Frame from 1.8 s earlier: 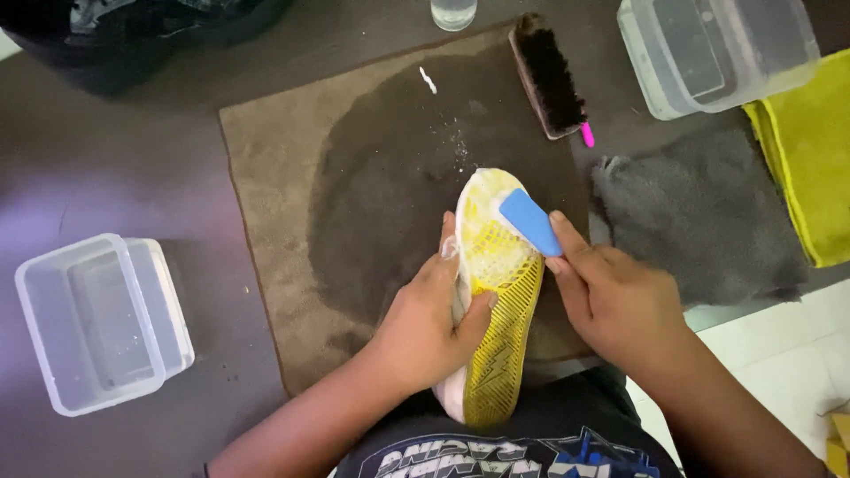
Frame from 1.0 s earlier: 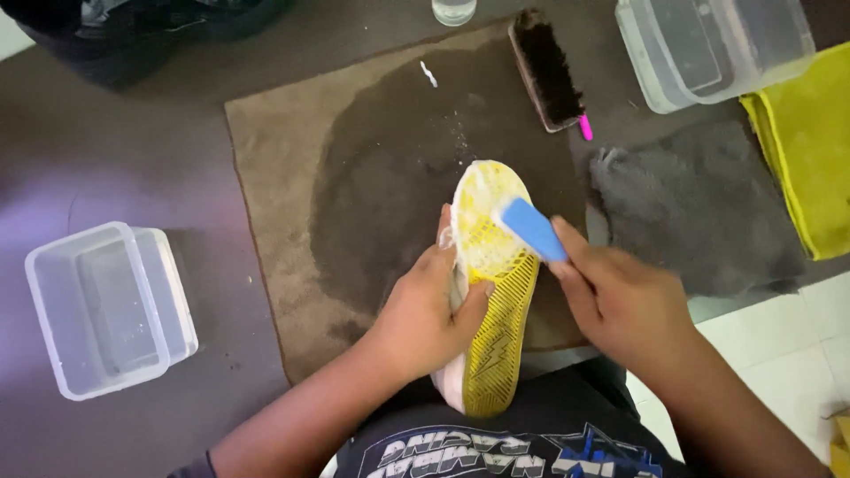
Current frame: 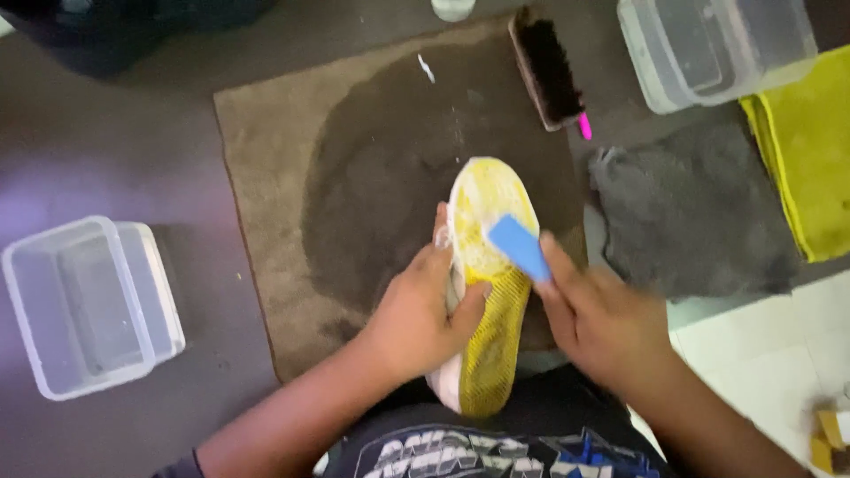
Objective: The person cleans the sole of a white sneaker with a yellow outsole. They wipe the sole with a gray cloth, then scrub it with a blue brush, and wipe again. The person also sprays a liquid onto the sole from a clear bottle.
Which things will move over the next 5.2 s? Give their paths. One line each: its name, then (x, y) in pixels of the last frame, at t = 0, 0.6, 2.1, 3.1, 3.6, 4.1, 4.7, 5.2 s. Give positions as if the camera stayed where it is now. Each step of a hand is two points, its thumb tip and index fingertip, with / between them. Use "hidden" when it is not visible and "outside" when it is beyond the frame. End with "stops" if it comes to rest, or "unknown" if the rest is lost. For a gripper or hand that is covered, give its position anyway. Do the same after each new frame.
blue scrub brush with red handle: (526, 254) (518, 210) (528, 293) (484, 252) (490, 258) (521, 242) (538, 265) (540, 229)
left hand: (484, 287)/(445, 216) (489, 290)/(449, 243) (498, 292)/(451, 252) (498, 310)/(436, 208) (492, 301)/(438, 209) (493, 302)/(435, 210) (494, 300)/(438, 208) (494, 298)/(440, 204)
right hand: (540, 287)/(543, 239) (540, 247)/(533, 204) (555, 313)/(536, 271) (512, 283)/(502, 242) (514, 288)/(507, 246) (542, 276)/(543, 235) (555, 291)/(557, 247) (551, 264)/(555, 218)

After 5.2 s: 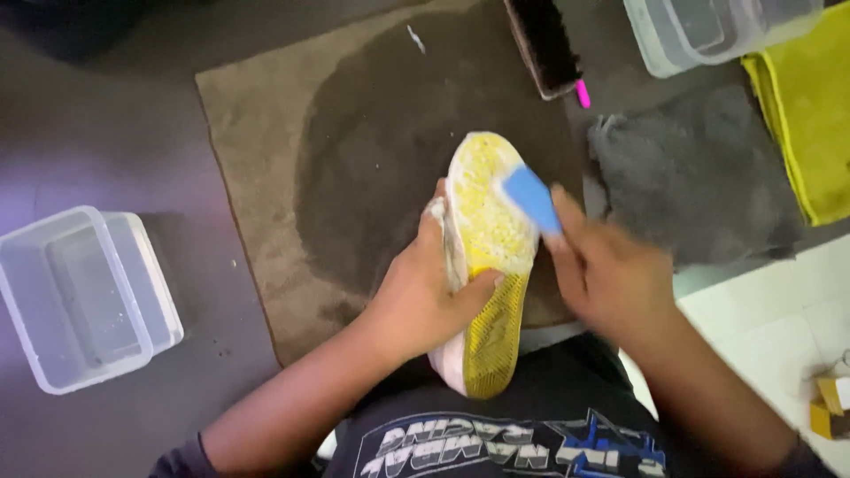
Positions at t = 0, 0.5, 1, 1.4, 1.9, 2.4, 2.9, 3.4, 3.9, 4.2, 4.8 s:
blue scrub brush with red handle: (537, 206) (522, 175) (500, 166) (521, 232) (516, 250) (510, 273) (490, 241) (507, 214) (511, 191) (523, 198) (519, 211)
left hand: (492, 277)/(434, 184) (490, 278)/(432, 182) (487, 279)/(433, 185) (486, 277)/(433, 185) (486, 278)/(431, 186) (494, 283)/(428, 188) (490, 283)/(439, 214) (492, 283)/(438, 207) stops
right hand: (549, 241)/(552, 194) (544, 213)/(543, 165) (519, 210)/(526, 159) (538, 263)/(537, 214) (535, 282)/(532, 234) (528, 295)/(521, 249) (514, 272)/(505, 225) (531, 243)/(525, 201) (534, 225)/(529, 177) (540, 226)/(539, 180) (539, 244)/(539, 196)

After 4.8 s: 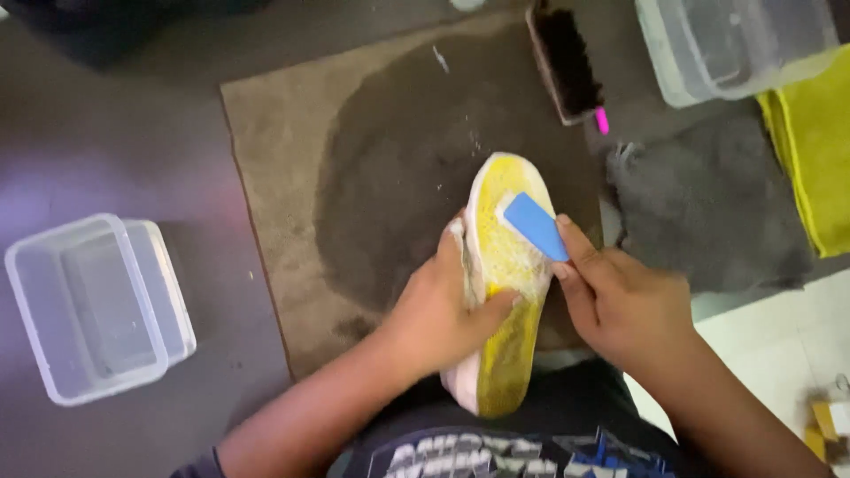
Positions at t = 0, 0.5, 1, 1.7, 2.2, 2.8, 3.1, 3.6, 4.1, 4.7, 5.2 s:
blue scrub brush with red handle: (541, 232) (534, 252) (527, 272) (480, 248) (486, 205) (519, 183) (520, 175) (507, 196) (501, 235) (484, 211) (484, 245)
left hand: (513, 300)/(464, 222) (508, 296)/(461, 222) (510, 298)/(465, 238) (507, 298)/(464, 252) (510, 300)/(458, 240) (513, 301)/(459, 239) (514, 302)/(461, 238) (508, 302)/(459, 236) (509, 300)/(459, 244) (510, 300)/(459, 250) (512, 302)/(452, 242)
right hand: (559, 265)/(561, 219) (551, 282)/(550, 233) (543, 298)/(540, 250) (505, 277)/(495, 234) (517, 240)/(509, 198) (544, 224)/(541, 178) (549, 216)/(541, 170) (536, 236)/(528, 189) (525, 271)/(517, 225) (512, 249)/(503, 205) (518, 287)/(500, 241)

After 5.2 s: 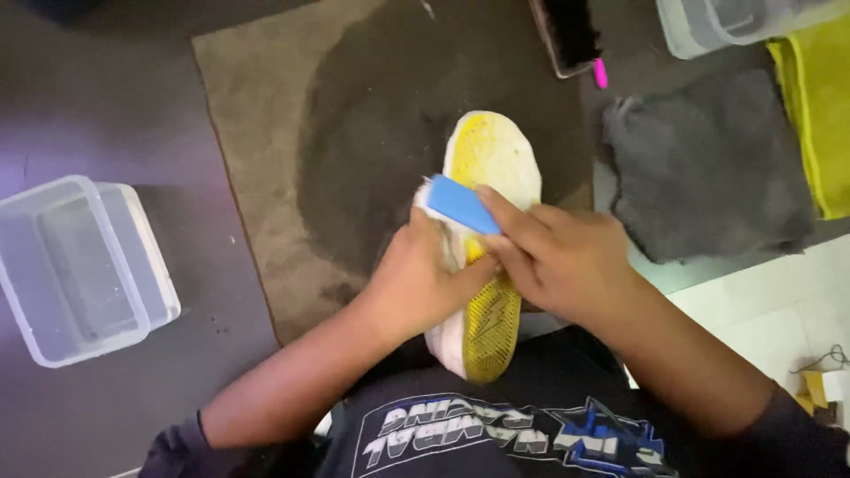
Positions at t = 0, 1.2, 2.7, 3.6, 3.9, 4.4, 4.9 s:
blue scrub brush with red handle: (470, 210) (484, 175) (526, 134) (528, 134) (545, 230) (510, 233) (505, 255)
left hand: (499, 268)/(440, 209) (502, 270)/(436, 202) (511, 263)/(441, 198) (499, 267)/(444, 198) (502, 269)/(446, 197) (503, 270)/(445, 199) (505, 273)/(454, 191)
right hand: (505, 253)/(487, 205) (513, 212)/(496, 167) (545, 182)/(544, 135) (548, 179)/(550, 137) (566, 260)/(560, 215) (538, 268)/(525, 218) (533, 284)/(516, 237)

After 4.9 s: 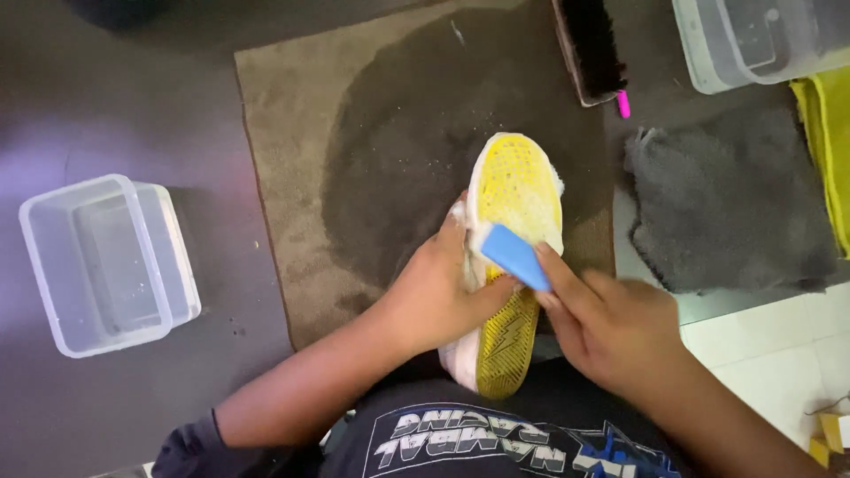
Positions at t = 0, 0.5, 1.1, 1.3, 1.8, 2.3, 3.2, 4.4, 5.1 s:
white sneaker with yellow sole: (509, 264) (506, 263) (506, 254) (508, 261) (512, 267) (501, 267) (444, 236) (453, 254) (444, 258)
blue scrub brush with red handle: (522, 262) (532, 262) (529, 238) (503, 167) (538, 97) (527, 74) (529, 94) stops
gray cloth: (732, 200) (732, 200) (732, 200) (732, 200) (732, 200) (732, 200) (752, 193) (672, 237) (426, 221)
left hand: (520, 280)/(472, 196) (512, 278)/(472, 200) (509, 276)/(468, 201) (511, 279)/(472, 207) (513, 276)/(469, 192) (489, 260)/(449, 179) (431, 228)/(395, 176) (439, 255)/(417, 185) (404, 192)/(449, 176)
right hand: (547, 293)/(533, 245) (551, 293)/(547, 245) (553, 271)/(548, 225) (528, 207)/(522, 160) (579, 126)/(566, 70) (562, 123)/(524, 85) (658, 213)/(678, 182) (654, 282)/(690, 244) (437, 244)/(415, 175)

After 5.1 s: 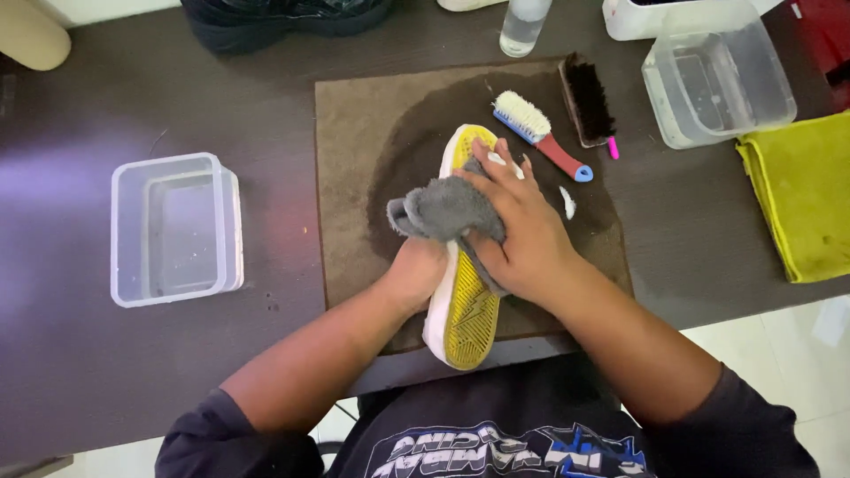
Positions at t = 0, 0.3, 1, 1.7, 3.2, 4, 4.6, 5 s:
white sneaker with yellow sole: (466, 255) (475, 256) (476, 259) (477, 240) (476, 253) (463, 228) (455, 213) (543, 260)
gray cloth: (458, 215) (458, 151) (466, 166) (497, 289) (749, 209) (747, 237) stops
left hand: (441, 194)/(476, 188) (457, 200)/(488, 189) (456, 204)/(492, 203) (451, 204)/(493, 208) (438, 197)/(499, 205) (411, 198)/(470, 172) (373, 210)/(414, 162) (439, 192)/(493, 212)
right hand: (468, 230)/(458, 171) (471, 159)/(482, 112) (478, 162)/(482, 120) (512, 307)/(481, 273) (794, 200)/(800, 175) (557, 315)/(568, 262) (502, 325)/(532, 231) (630, 245)/(600, 181)

